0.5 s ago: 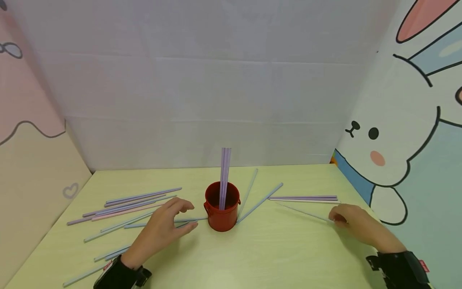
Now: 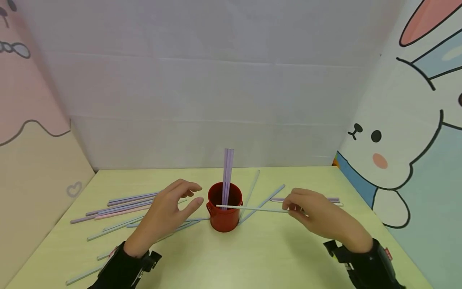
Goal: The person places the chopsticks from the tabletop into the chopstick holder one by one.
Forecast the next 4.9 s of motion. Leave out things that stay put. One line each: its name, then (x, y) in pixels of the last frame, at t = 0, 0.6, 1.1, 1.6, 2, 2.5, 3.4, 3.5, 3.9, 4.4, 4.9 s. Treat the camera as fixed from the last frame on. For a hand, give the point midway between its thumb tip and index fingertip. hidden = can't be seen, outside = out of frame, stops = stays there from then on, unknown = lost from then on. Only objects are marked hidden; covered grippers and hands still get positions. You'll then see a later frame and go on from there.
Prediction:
pale green chopstick: (261, 210) (241, 215) (235, 221) (230, 216) (220, 201) (209, 182) (208, 169) (210, 162) (219, 161) (220, 173) (219, 178)
left hand: (201, 197) (226, 217) (230, 224) (225, 219) (219, 205) (209, 183) (207, 165) (209, 160) (219, 157) (220, 173) (220, 180)
right hand: (286, 213) (249, 216) (239, 222) (244, 215) (252, 196) (234, 198) (227, 202) stops

